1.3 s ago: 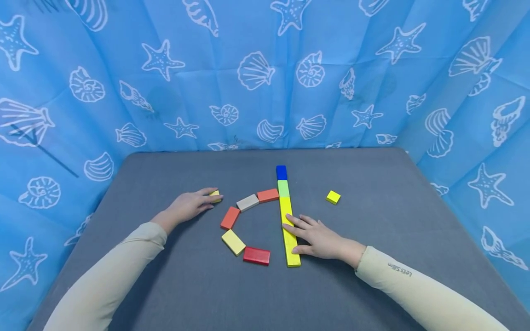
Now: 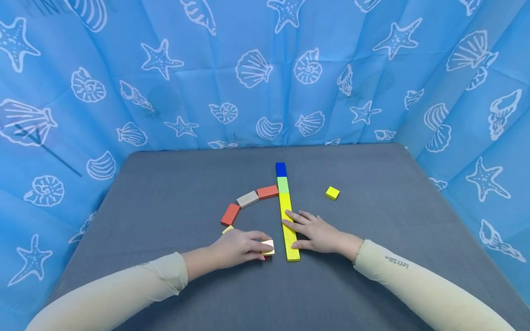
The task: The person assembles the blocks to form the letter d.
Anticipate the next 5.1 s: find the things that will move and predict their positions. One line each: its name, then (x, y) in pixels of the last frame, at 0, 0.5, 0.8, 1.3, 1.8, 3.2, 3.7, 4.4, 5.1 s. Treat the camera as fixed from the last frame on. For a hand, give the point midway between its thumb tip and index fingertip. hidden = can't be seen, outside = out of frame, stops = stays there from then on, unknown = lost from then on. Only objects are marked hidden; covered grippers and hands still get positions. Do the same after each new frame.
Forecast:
small pale yellow square block: (267, 247) (277, 255) (278, 257) (279, 254) stops
left hand: (274, 254) (284, 260) (282, 262) (283, 259) stops

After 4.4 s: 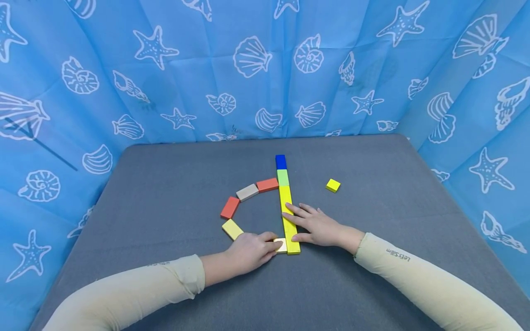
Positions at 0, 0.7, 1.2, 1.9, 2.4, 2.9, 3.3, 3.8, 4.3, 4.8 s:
small bright yellow square block: (333, 185) (333, 185) (333, 185) (333, 185) (333, 185) (333, 185) (333, 185) (333, 185) (333, 186) (329, 196)
left hand: (285, 251) (284, 250) (283, 250) (270, 239) (261, 232) (242, 223) stops

